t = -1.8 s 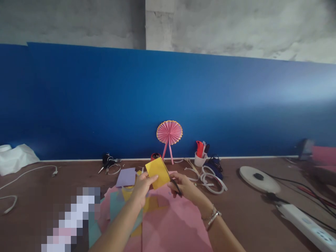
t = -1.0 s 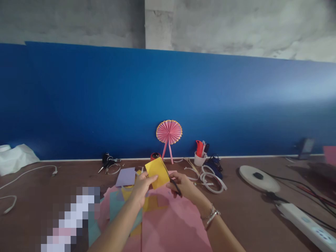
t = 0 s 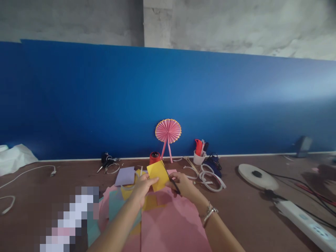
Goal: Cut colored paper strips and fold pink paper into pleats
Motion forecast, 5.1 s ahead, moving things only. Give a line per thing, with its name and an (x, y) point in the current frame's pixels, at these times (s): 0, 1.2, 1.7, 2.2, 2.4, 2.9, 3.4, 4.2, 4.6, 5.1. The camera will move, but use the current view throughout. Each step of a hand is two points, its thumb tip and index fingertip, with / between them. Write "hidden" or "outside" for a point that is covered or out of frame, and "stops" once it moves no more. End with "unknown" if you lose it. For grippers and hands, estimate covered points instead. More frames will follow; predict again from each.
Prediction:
small yellow paper square: (159, 175) (140, 176) (138, 177) (136, 176) (136, 175) (139, 178) stops
black-handled scissors: (171, 180) (182, 180) (179, 180) hidden hidden hidden (183, 178) stops
large pink paper sheet: (173, 230) (173, 230) (173, 230) (173, 230) (173, 230) (173, 230) (173, 230) (173, 230) (173, 230) (185, 247)
left hand: (161, 178)/(160, 175) (150, 185)/(156, 187) (149, 183)/(156, 181) (146, 181)/(152, 181) (150, 180)/(155, 181) (159, 183)/(163, 185) (171, 238)/(179, 239) (170, 212)/(172, 216) (168, 215)/(171, 217) (172, 233)/(175, 225)
right hand: (165, 184)/(166, 183) (185, 182)/(185, 176) (179, 178)/(177, 176) (177, 179)/(175, 178) (174, 178)/(169, 175) (172, 183)/(169, 186) (177, 185)/(179, 191) (188, 209)/(189, 215) stops

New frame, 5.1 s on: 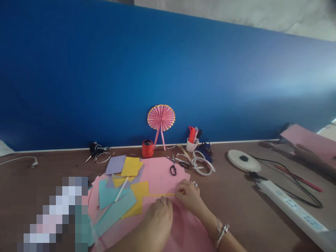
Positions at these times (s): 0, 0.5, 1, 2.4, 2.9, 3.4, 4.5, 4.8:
large pink paper sheet: (175, 226) (177, 227) (177, 227) (177, 227) (177, 227) (177, 227) (175, 221) (173, 216)
thin yellow paper strip: (169, 195) (170, 195) (174, 193) (177, 195) (177, 195) (177, 194) (175, 189) (174, 189)
left hand: (163, 214)/(166, 206) (164, 210)/(169, 200) (162, 210)/(167, 198) stops
right hand: (179, 192)/(180, 198) (179, 193)/(179, 197) (181, 193)/(181, 197) (190, 194)/(189, 196) (190, 193)/(189, 196) (190, 192)/(189, 197) (184, 187)/(183, 188) (185, 188)/(181, 187)

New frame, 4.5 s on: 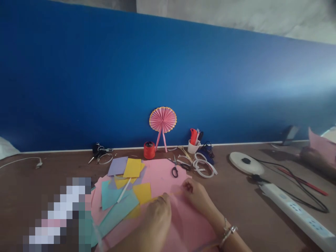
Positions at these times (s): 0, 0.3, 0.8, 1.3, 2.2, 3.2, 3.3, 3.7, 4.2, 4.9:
small yellow paper square: (132, 168) (132, 168) (132, 168) (132, 168) (134, 165) (157, 167) (155, 167) (145, 157) stops
black-handled scissors: (177, 167) (177, 167) (177, 167) (177, 167) (176, 165) (169, 165) (168, 165) (173, 170) (166, 175) (165, 175)
large pink paper sheet: (177, 223) (175, 218) (162, 216) (154, 219) (157, 216) stops
right hand: (186, 189)/(184, 190) (186, 190)/(182, 188) (183, 189)/(180, 188) (180, 185)/(180, 183) (180, 169)/(179, 164) (163, 167)/(165, 159) (163, 167)/(164, 159) (167, 171)/(168, 170) (159, 182)/(162, 179) (158, 183)/(161, 179)

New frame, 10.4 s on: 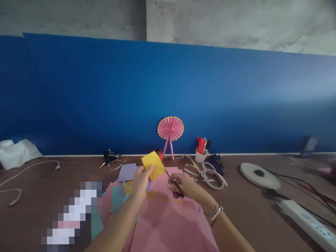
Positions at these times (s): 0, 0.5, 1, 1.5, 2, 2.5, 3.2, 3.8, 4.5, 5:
small yellow paper square: (153, 166) (153, 165) (153, 165) (153, 165) (153, 166) (151, 164) (170, 169) (153, 158) stops
black-handled scissors: (172, 181) (172, 181) (172, 181) (172, 181) (173, 181) (178, 186) (188, 164) (181, 176) (174, 183) (174, 183)
left hand: (155, 165)/(154, 165) (155, 165)/(154, 165) (155, 165)/(154, 165) (156, 164)/(154, 164) (156, 165)/(154, 164) (153, 166)/(152, 163) (167, 175)/(167, 171) (154, 163)/(153, 161) (155, 165)/(154, 163) (156, 166)/(154, 165)
right hand: (166, 187)/(170, 187) (166, 188)/(170, 187) (166, 189)/(170, 187) (166, 188)/(170, 187) (166, 188)/(171, 187) (176, 195)/(178, 194) (179, 167)/(183, 163) (173, 176)/(176, 177) (171, 190)/(172, 189) (170, 191)/(172, 189)

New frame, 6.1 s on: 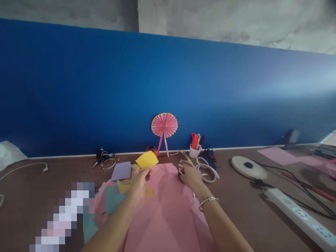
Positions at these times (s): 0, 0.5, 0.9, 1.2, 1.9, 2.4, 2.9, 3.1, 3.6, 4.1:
small yellow paper square: (147, 160) (155, 163) (157, 163) (160, 164) (156, 173) stops
thin yellow paper strip: hidden hidden hidden hidden (186, 185) (179, 194) (181, 189) (176, 192) (174, 194) (173, 194)
left hand: (152, 167)/(148, 165) (157, 170)/(154, 168) (158, 170)/(155, 169) (159, 173)/(158, 170) (176, 207)/(179, 209) (177, 221)/(182, 210) (173, 215)/(178, 205) (175, 217)/(180, 207) (175, 219)/(177, 209) (174, 221)/(177, 209)

